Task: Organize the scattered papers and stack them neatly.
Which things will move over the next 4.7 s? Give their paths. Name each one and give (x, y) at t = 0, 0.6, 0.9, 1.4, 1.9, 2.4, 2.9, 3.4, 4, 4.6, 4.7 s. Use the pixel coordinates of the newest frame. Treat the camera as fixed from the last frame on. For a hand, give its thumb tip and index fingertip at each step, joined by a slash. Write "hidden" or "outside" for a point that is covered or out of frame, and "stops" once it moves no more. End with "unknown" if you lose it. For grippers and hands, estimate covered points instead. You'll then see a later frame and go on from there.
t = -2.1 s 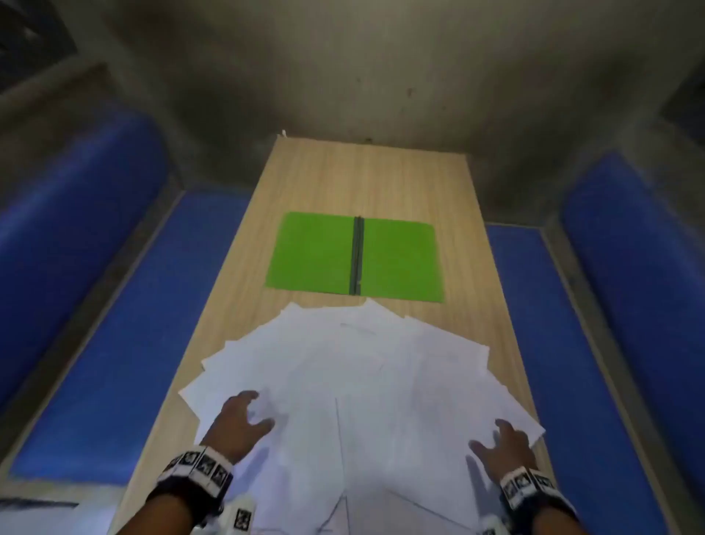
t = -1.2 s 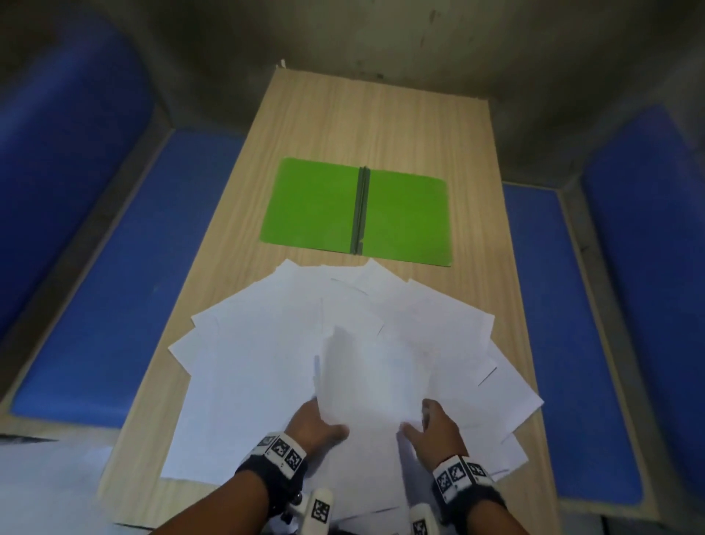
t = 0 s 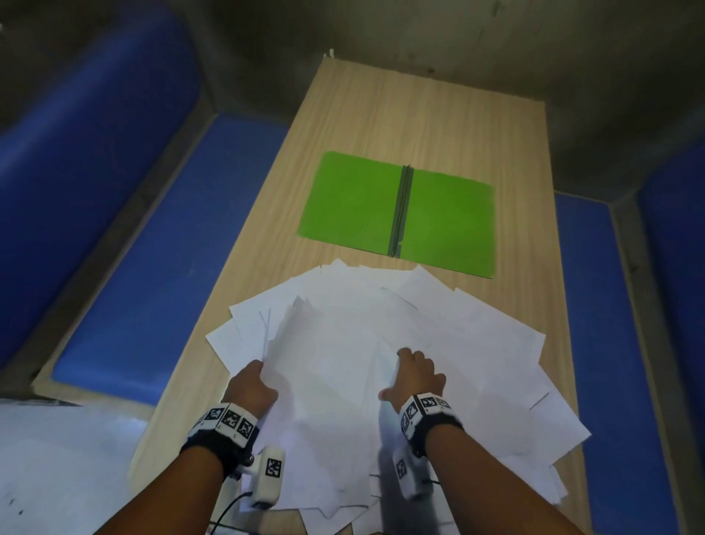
stack of white papers: (319, 403) (287, 378) (304, 392) (316, 417) (303, 410) (257, 388) (255, 402) (246, 401) (252, 404) (252, 401) (255, 394)
few white paper sheets: hidden hidden hidden hidden (387, 375) (401, 355) (439, 384) (370, 416) (388, 381) (455, 367) (472, 370)
left hand: (272, 394)/(267, 377) (246, 375)/(243, 357) (265, 377)/(268, 356) (289, 415)/(284, 390) (275, 421)/(271, 404) (229, 410)/(223, 383) (225, 425)/(216, 393) (229, 431)/(217, 396) (224, 429)/(210, 400) (225, 418)/(211, 393) (221, 414)/(213, 385)
right hand: (379, 390)/(400, 359) (479, 383)/(485, 380) (470, 357)/(475, 342) (323, 342)/(329, 324) (388, 342)/(411, 323) (462, 360)/(467, 358) (495, 410)/(489, 387) (415, 408)/(425, 372) (422, 361)/(440, 341) (502, 351)/(500, 334) (525, 354)/(522, 337)

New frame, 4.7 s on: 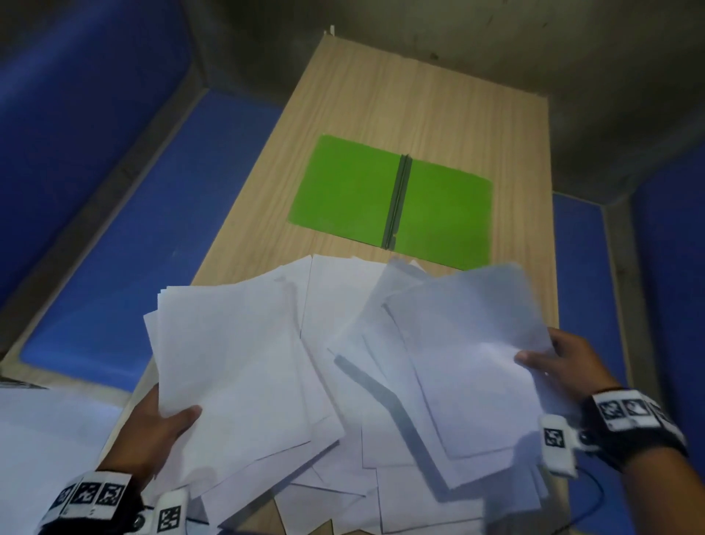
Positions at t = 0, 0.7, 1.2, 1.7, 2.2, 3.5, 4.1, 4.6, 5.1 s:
stack of white papers: (237, 386) (344, 421) (352, 413) (335, 411) (200, 388) (208, 410) (216, 404) (223, 402) (221, 415)
bunch of white paper sheets: hidden hidden hidden hidden (398, 353) (379, 343) (512, 296) (408, 438) (402, 382)
left hand: (200, 406)/(192, 376) (276, 379)/(283, 379) (289, 393)/(295, 390) (304, 437)/(295, 414) (164, 409)/(161, 411) (183, 432)/(170, 420) (187, 441)/(180, 426) (201, 436)/(190, 421) (192, 449)/(184, 428)
right hand: (518, 356)/(516, 338) (404, 438)/(408, 413) (390, 412)/(406, 391) (380, 393)/(386, 407) (441, 379)/(438, 343) (382, 294)/(375, 296) (552, 302)/(555, 292) (429, 400)/(414, 369) (429, 334)/(411, 319)

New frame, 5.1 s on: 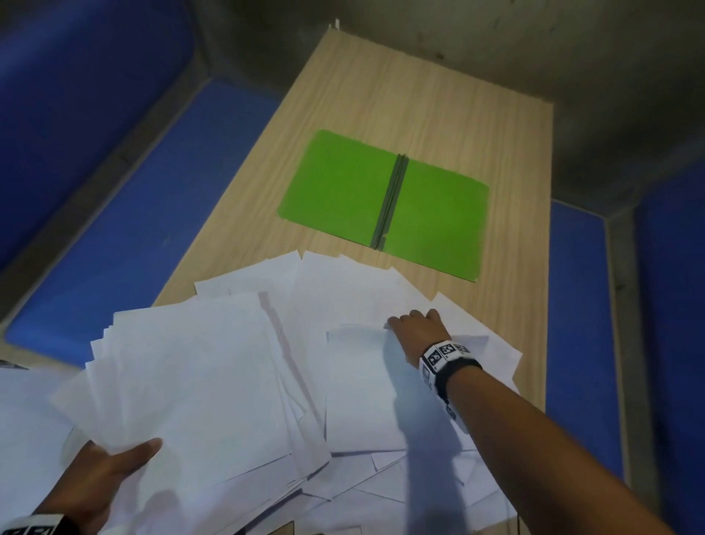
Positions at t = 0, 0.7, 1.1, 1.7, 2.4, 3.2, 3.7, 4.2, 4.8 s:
stack of white papers: (193, 408) (189, 397) (188, 399) (198, 394) (208, 396) (183, 401) (167, 408) (161, 414) (208, 370)
bunch of white paper sheets: (380, 386) (368, 329) (339, 330) (453, 362) (477, 364) (397, 334) (340, 312) (275, 368) (392, 345)
left hand: (159, 441)/(154, 419) (154, 424)/(149, 408) (161, 430)/(144, 409) (168, 423)/(152, 413) (177, 425)/(160, 404) (143, 438)/(137, 421) (133, 440)/(124, 421) (144, 439)/(130, 419) (175, 394)/(169, 369)
right hand: (411, 338)/(394, 322) (410, 316)/(411, 300) (372, 319)/(388, 307) (479, 379)/(498, 383) (487, 397)/(503, 394) unknown

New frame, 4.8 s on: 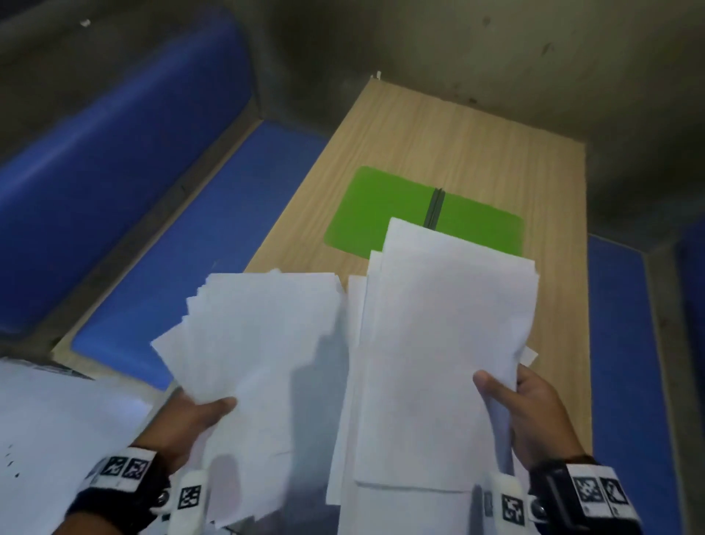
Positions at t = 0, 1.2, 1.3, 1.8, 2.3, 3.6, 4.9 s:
stack of white papers: (264, 381) (433, 351) (430, 361) (437, 368) (443, 381) (423, 386) (143, 391)
left hand: (236, 400)/(230, 377) (392, 363)/(379, 330) (386, 365)/(375, 337) (403, 373)/(396, 341) (398, 317)/(386, 341) (393, 387)/(393, 367) (145, 411)/(125, 443)
right hand: (475, 377)/(475, 363) (467, 387)/(492, 357) (469, 394)/(496, 364) (470, 390)/(495, 368) (522, 364)/(509, 379) (436, 391)/(455, 386) (367, 391)/(383, 373)

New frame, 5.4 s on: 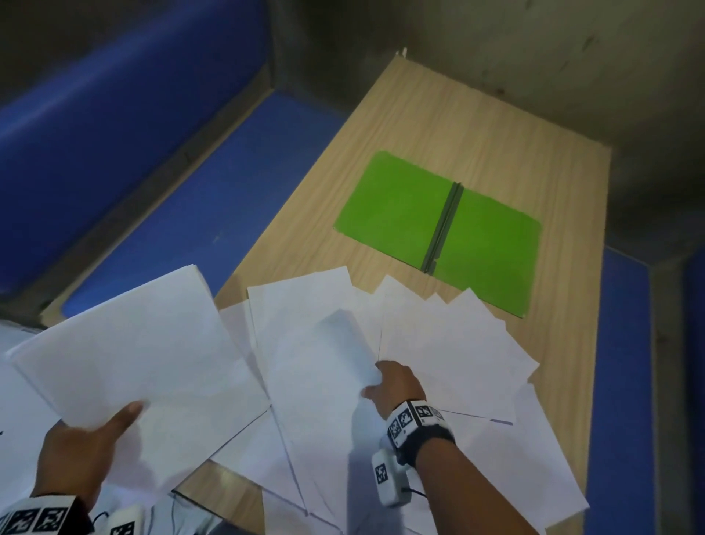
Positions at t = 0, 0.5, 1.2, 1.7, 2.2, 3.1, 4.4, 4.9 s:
stack of white papers: (149, 370) (166, 366) (188, 358) (189, 361) (190, 364) (205, 365) (252, 388) (265, 386)
bunch of white paper sheets: (331, 403) (434, 377) (420, 377) (437, 383) (405, 414) (417, 359) (489, 352) (451, 374)
left hand: (145, 410)/(124, 427) (160, 394)/(138, 416) (184, 386)/(160, 401) unknown
right hand: (363, 387)/(374, 367) (475, 385)/(485, 387) (448, 365)/(477, 351) (475, 366)/(483, 361) (449, 391)/(463, 389) (457, 326)/(441, 300) (523, 350)/(537, 349) (475, 396)/(491, 397)

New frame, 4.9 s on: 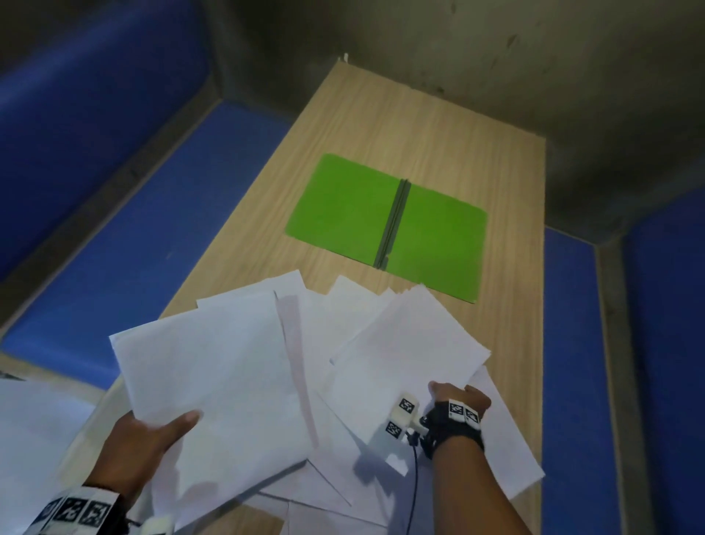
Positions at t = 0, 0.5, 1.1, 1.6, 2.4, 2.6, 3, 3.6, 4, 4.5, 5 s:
stack of white papers: (215, 397) (196, 405) (188, 407) (194, 415) (196, 413) (196, 411) (172, 410) (188, 416) (204, 417) (154, 406) (115, 412)
bunch of white paper sheets: (408, 364) (525, 366) (421, 462) (433, 462) (330, 408) (324, 413) (386, 389) (373, 375) (477, 325) (333, 462) (343, 387)
left hand: (200, 414)/(186, 410) (182, 424)/(166, 420) (182, 423)/(154, 422) (187, 432)/(166, 427) (183, 431)/(165, 436) (182, 428)/(164, 434) (158, 423)/(134, 433) (172, 431)/(154, 437) (184, 429)/(170, 426) (142, 427)/(121, 432) (108, 435)/(87, 438)
right hand: (430, 382)/(446, 382) (528, 400)/(513, 418) (457, 405)/(461, 408) (436, 397)/(423, 388) (357, 384)/(377, 346) (357, 389)/(372, 365) (412, 387)/(429, 394) (406, 365)/(410, 367) (492, 346)/(500, 357) (345, 420)/(346, 385) (377, 373)/(386, 359)

